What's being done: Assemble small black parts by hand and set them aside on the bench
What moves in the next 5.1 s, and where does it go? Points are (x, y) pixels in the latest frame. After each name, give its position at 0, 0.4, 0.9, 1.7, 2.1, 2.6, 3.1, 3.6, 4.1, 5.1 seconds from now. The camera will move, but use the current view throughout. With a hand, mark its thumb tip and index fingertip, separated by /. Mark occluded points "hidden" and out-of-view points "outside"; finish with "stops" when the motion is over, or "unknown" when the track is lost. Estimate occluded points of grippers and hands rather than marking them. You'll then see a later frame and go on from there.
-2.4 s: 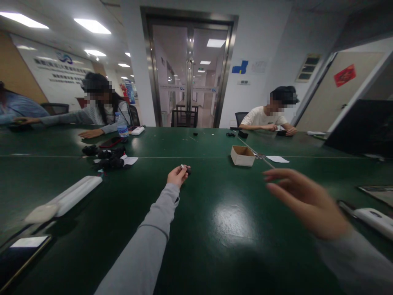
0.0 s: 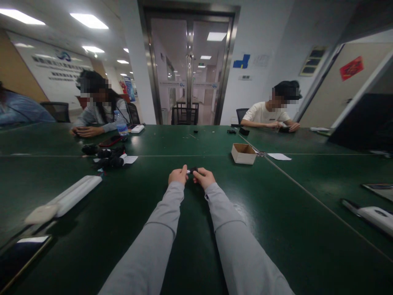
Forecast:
left hand: (186, 165)/(187, 178) (185, 166)/(187, 178) (187, 166)/(187, 176) (191, 173)/(191, 168) (190, 169)/(189, 167) (191, 172)/(189, 165) (189, 167)/(188, 167) (187, 165)/(189, 169) (191, 170)/(190, 169) (189, 165)/(188, 175)

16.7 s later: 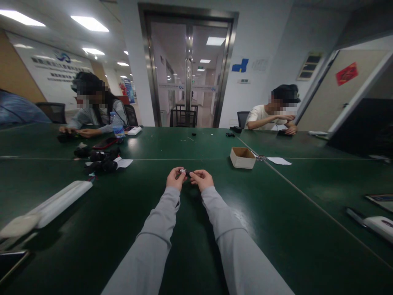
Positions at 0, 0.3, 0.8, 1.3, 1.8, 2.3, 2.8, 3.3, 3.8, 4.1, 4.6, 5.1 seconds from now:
left hand: (187, 171)/(184, 169) (190, 172)/(186, 169) (191, 174)/(187, 175) (189, 171)/(185, 179) (187, 170)/(185, 179) (185, 169)/(186, 180) (187, 169)/(186, 179) (190, 170)/(187, 170) (191, 172)/(189, 176) (188, 170)/(188, 179) (185, 170)/(186, 182) (193, 176)/(189, 171)

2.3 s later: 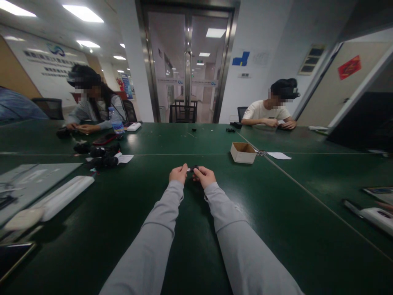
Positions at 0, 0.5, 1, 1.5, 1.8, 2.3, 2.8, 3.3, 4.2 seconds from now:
left hand: (186, 164)/(187, 175) (188, 164)/(187, 174) (191, 165)/(188, 165) (192, 167)/(190, 171) (189, 165)/(189, 174) (186, 165)/(187, 177) (194, 171)/(190, 166) (187, 163)/(188, 177) (188, 163)/(188, 176)

